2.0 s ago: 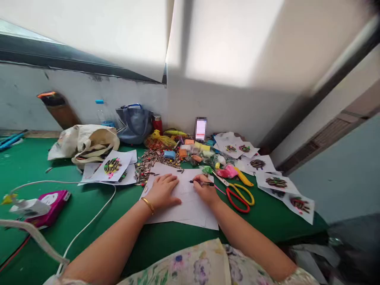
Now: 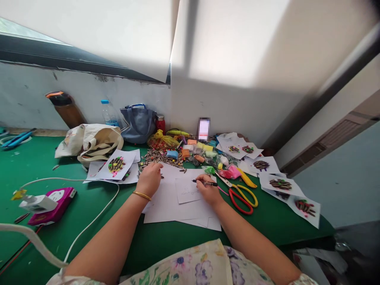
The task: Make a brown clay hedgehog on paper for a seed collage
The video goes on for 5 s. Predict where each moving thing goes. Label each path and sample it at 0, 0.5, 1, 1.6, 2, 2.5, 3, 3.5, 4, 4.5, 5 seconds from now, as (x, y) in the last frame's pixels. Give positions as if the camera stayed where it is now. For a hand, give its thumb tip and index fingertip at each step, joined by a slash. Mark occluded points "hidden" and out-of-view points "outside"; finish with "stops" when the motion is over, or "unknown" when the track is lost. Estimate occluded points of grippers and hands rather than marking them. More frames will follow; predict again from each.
left hand: (158, 170)/(163, 169) (168, 178)/(171, 177) (179, 189)/(183, 184) stops

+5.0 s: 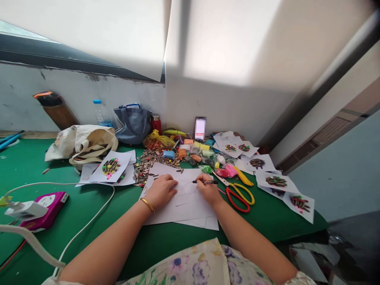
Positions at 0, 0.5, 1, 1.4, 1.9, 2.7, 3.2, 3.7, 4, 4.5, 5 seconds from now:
right hand: (199, 181)/(197, 182) (196, 182)/(194, 183) (198, 182)/(196, 183) (197, 183)/(195, 184) (198, 182)/(196, 183) (200, 182)/(198, 183) (200, 182)/(198, 183) (195, 188)/(192, 188) stops

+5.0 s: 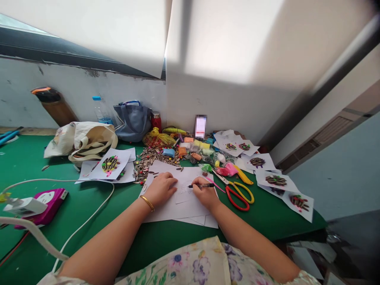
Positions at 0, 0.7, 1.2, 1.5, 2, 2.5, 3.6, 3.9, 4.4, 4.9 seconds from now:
black pen: (201, 186) (200, 186) (201, 185) (202, 184) (203, 184) (204, 184) (208, 182) stops
right hand: (195, 186)/(192, 187) (194, 185)/(192, 186) (195, 184)/(192, 185) (196, 184)/(194, 185) (197, 184)/(195, 185) (198, 183)/(196, 184) (202, 181)/(200, 182) stops

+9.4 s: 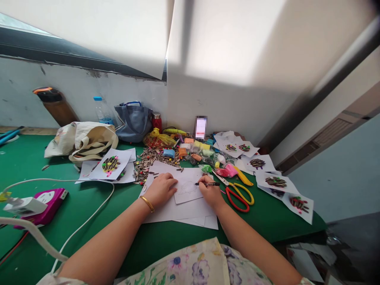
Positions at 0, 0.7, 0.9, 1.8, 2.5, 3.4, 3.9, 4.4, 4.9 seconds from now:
black pen: (207, 184) (208, 184) (209, 183) (203, 189) (200, 191) (201, 190) (202, 189) stops
left hand: (176, 189)/(179, 184) (176, 189)/(179, 184) (176, 188)/(179, 184) (177, 186)/(179, 184) (181, 202)/(181, 184) stops
right hand: (201, 184)/(199, 185) (202, 183)/(200, 185) (203, 183)/(201, 184) (197, 187)/(194, 187) (195, 190)/(191, 190) (195, 190)/(192, 190) (196, 189)/(194, 189) stops

